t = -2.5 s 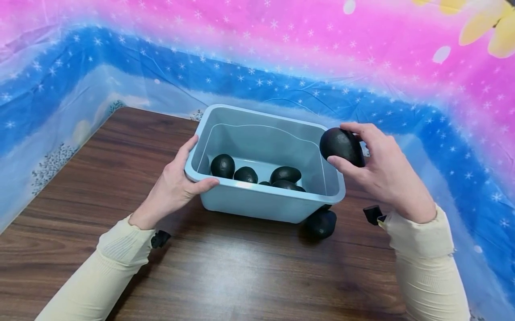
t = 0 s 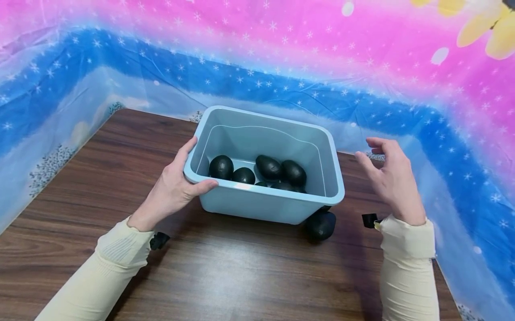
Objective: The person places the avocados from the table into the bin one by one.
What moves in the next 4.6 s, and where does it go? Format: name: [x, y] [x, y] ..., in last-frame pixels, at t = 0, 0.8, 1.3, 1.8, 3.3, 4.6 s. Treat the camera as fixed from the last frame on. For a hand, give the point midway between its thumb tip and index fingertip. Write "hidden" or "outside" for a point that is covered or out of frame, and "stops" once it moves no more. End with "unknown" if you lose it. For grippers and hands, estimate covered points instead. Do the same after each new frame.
dark avocado: [323, 209] [323, 209] hidden hidden [366, 158] [363, 151]
right hand: [352, 147] [332, 170] unknown

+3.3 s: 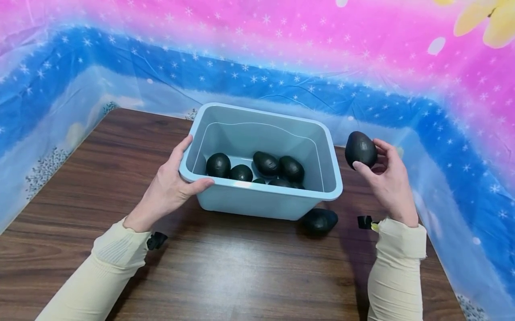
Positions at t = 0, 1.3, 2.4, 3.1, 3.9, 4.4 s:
dark avocado: [361, 152] [357, 144] [312, 158] [267, 170] stops
right hand: [354, 151] [352, 150] [327, 151] [344, 149] [345, 166] [311, 201]

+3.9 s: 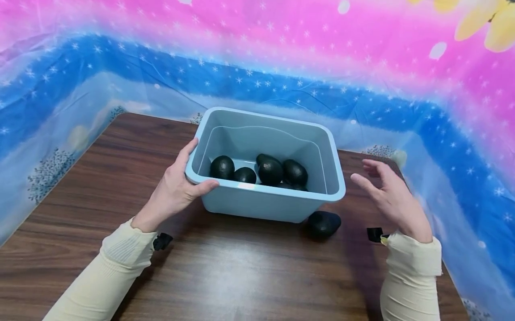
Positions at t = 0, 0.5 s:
right hand: [348, 169] [315, 203]

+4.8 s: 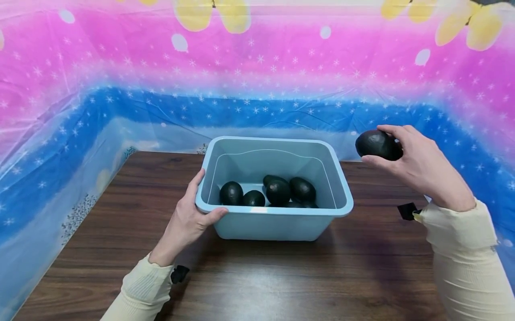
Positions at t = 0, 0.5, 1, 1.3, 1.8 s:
dark avocado: [378, 146] [352, 145] [321, 152] [313, 154] [304, 189]
right hand: [360, 144] [333, 144] [306, 151] [297, 154] [298, 158]

